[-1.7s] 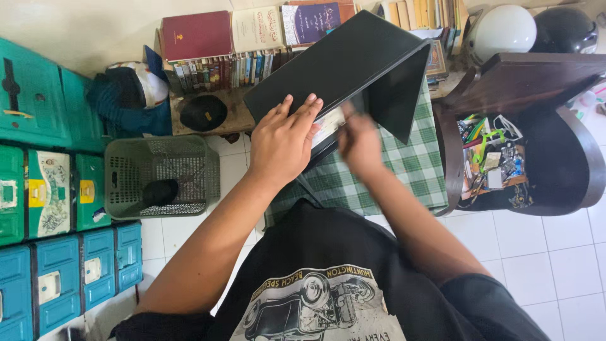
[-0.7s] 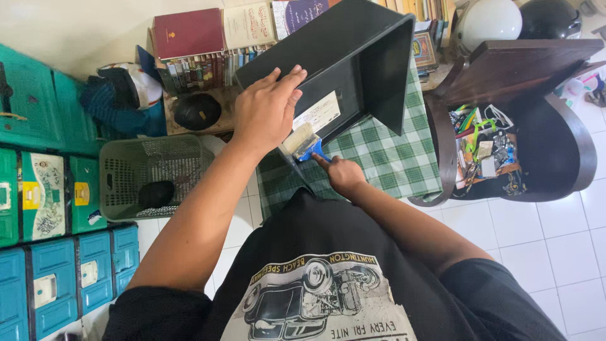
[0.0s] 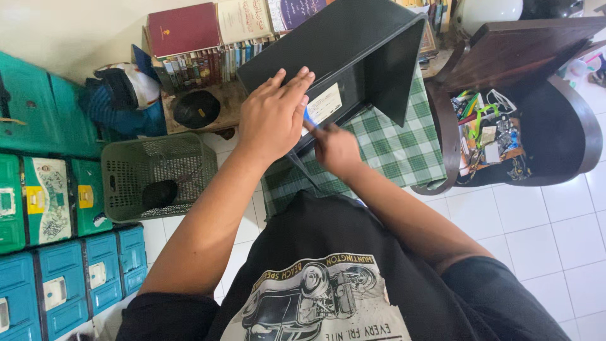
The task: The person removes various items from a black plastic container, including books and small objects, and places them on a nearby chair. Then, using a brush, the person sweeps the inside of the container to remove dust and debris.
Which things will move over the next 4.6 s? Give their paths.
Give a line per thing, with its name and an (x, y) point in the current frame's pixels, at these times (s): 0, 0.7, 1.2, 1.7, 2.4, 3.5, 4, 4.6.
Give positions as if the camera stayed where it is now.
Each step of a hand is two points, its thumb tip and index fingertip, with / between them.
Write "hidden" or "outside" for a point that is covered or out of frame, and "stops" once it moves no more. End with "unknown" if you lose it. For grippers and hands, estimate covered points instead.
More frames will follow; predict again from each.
black plastic container: (333, 72) (335, 71) (343, 75) (337, 81) (349, 86) (350, 75) (341, 79) (351, 78)
blue-handled paintbrush: (308, 117) (303, 113) (326, 116) (317, 142) (344, 149) (359, 116) hidden hidden
left hand: (302, 99)/(309, 74) (287, 113)/(307, 78) (299, 132)/(321, 96) (300, 125)/(315, 99) (311, 153)/(331, 128) (341, 127)/(336, 83) (342, 137)/(329, 90) (361, 139)/(346, 93)
right hand: (321, 143)/(306, 124) (315, 142)/(297, 114) (346, 141)/(332, 120) (340, 167)/(322, 146) (342, 152)/(337, 142) (373, 139)/(364, 115) (313, 162)/(310, 152) (330, 151)/(331, 145)

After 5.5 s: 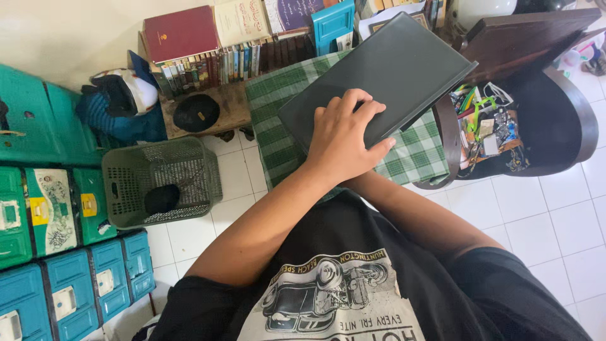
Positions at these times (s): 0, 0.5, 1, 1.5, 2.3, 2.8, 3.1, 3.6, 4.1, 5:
left hand: (390, 144)/(380, 108) (389, 139)/(380, 105) (385, 139)/(375, 105) (384, 139)/(374, 104) (385, 138)/(377, 103) (387, 139)/(377, 104) (384, 137)/(376, 103) (378, 131)/(369, 98) stops
right hand: (316, 155)/(309, 139) (316, 154)/(308, 134) (322, 162)/(313, 146) (321, 163)/(312, 146) (308, 147)/(304, 122) (311, 144)/(308, 118) (308, 150)/(306, 122) (318, 150)/(319, 126) (356, 144)/(351, 129) (334, 165)/(327, 150)

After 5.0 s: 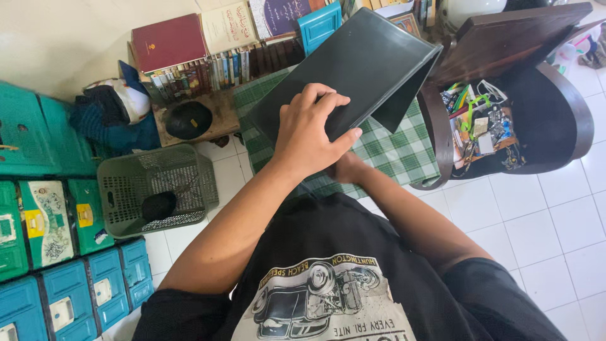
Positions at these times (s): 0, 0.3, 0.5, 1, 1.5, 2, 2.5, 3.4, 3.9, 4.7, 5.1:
right hand: (323, 168)/(315, 153) (348, 139)/(351, 135) (340, 158)/(339, 152) (363, 125)/(370, 122) (342, 139)/(339, 132) (367, 131)/(372, 131) (374, 124)/(375, 121) (373, 129)/(372, 131) (333, 163)/(330, 156) (322, 165)/(309, 156) (318, 171)/(306, 155)

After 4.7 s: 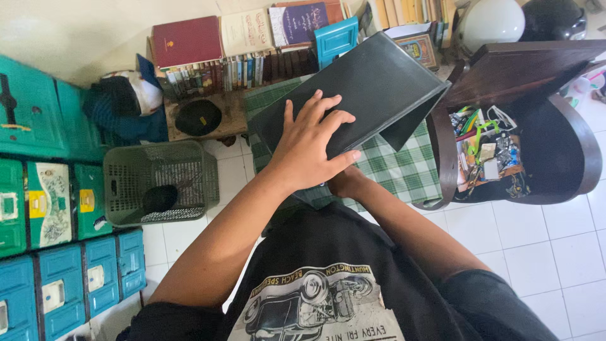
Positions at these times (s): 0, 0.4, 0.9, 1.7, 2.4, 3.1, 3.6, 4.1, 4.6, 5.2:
black plastic container: (347, 108) (349, 105) (351, 103) (348, 103) (347, 109) (372, 119) (367, 115) (365, 117) (359, 112) (360, 114)
blue-handled paintbrush: hidden hidden hidden hidden (309, 186) (343, 187) (355, 180) (418, 140) (360, 161) (370, 154)
left hand: (356, 157)/(349, 122) (357, 154)/(351, 120) (358, 155)/(352, 121) (348, 149)/(342, 114) (344, 154)/(336, 125) (361, 167)/(359, 136) (357, 166)/(353, 133) (362, 166)/(355, 133) (356, 165)/(349, 130) (352, 164)/(349, 130)
right hand: (322, 173)/(310, 164) (318, 179)/(308, 162) (304, 167)/(300, 160) (317, 152)/(321, 136) (304, 182)/(300, 176) (327, 177)/(320, 156) (343, 168)/(337, 153) (395, 126)/(394, 114) (339, 156)/(341, 131) (358, 153)/(360, 135)

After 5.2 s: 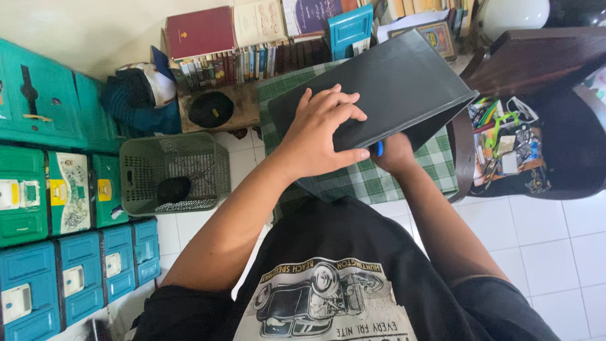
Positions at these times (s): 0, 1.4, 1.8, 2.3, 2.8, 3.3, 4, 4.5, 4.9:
black plastic container: (371, 104) (371, 94) (365, 93) (365, 97) (352, 84) (371, 99) (369, 98) (371, 99) (376, 95)
blue-handled paintbrush: (380, 147) (359, 140) (369, 127) (373, 125) (311, 153) hidden hidden hidden hidden
left hand: (362, 156)/(359, 120) (350, 120)/(355, 85) (340, 119)/(346, 83) (345, 128)/(350, 91) (342, 131)/(350, 90) (355, 152)/(375, 114) (344, 152)/(371, 122) (342, 152)/(366, 127) (346, 150)/(371, 124)
right hand: (367, 146)/(370, 127) (357, 160)/(350, 152) (387, 137)/(376, 128) (376, 146)/(393, 109) (317, 163)/(309, 148) (357, 125)/(366, 103) (351, 134)/(348, 123) (402, 117)/(399, 111) (327, 168)/(321, 166)

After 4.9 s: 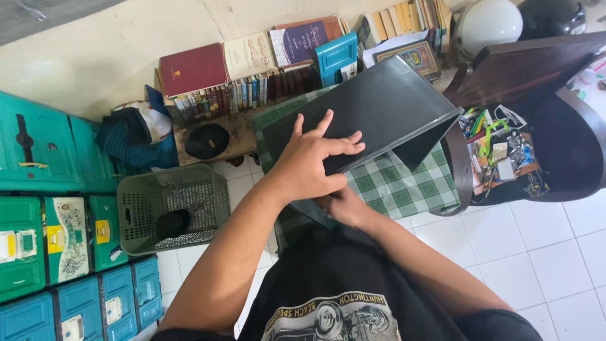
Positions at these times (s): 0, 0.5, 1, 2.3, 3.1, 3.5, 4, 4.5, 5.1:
black plastic container: (362, 127) (379, 139) (384, 140) (370, 141) (371, 133) (372, 135) (377, 125) (391, 125) (390, 123)
blue-handled paintbrush: hidden hidden hidden (369, 173) (384, 167) (391, 164) (344, 188) (340, 188) (360, 172)
left hand: (338, 181)/(360, 154) (354, 192)/(379, 165) (359, 188)/(386, 162) (338, 182)/(360, 155) (345, 187)/(368, 157) (345, 185)/(369, 155) (351, 175)/(375, 139) (362, 175)/(387, 143) (358, 172)/(386, 140)
right hand: (324, 195)/(317, 194) (410, 151)/(405, 146) (375, 184)/(372, 178) (366, 181)/(372, 164) (390, 161)/(394, 154) (386, 164)/(389, 154) (360, 201)/(355, 182) (346, 200)/(344, 188) (359, 187)/(369, 173)

